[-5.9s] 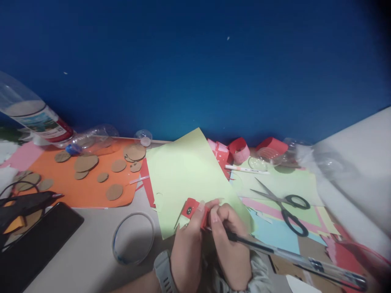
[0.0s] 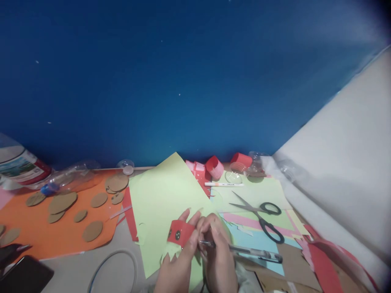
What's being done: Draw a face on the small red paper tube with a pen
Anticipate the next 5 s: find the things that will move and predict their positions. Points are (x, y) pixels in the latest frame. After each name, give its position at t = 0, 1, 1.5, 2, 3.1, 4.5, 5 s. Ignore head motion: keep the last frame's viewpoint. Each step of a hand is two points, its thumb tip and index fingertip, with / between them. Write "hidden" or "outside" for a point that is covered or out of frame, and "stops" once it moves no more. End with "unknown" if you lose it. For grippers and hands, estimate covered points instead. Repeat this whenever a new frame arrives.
black pen with clear barrel: hidden (239, 246) (257, 263) (252, 262) (250, 252) (248, 250) (248, 248)

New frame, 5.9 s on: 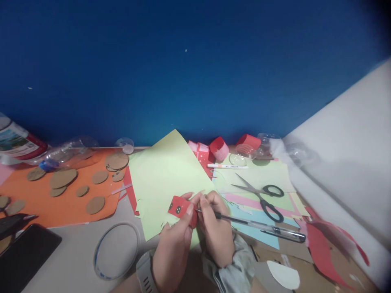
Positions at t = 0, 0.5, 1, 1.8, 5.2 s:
black pen with clear barrel: (250, 224) (251, 225) (250, 224) (247, 232) (257, 235)
left hand: (185, 204)/(208, 202) (191, 205)/(200, 191) unknown
right hand: (197, 189)/(205, 212) (196, 188)/(204, 212) (195, 188)/(206, 213) (210, 194)/(204, 215) (196, 194)/(206, 219)

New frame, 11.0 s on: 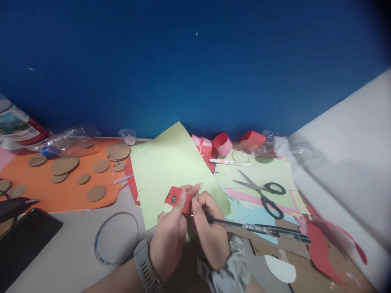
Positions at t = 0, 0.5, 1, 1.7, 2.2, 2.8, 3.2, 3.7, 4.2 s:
black pen with clear barrel: hidden (254, 226) (257, 225) (254, 217) (254, 219) (253, 218) (253, 219) stops

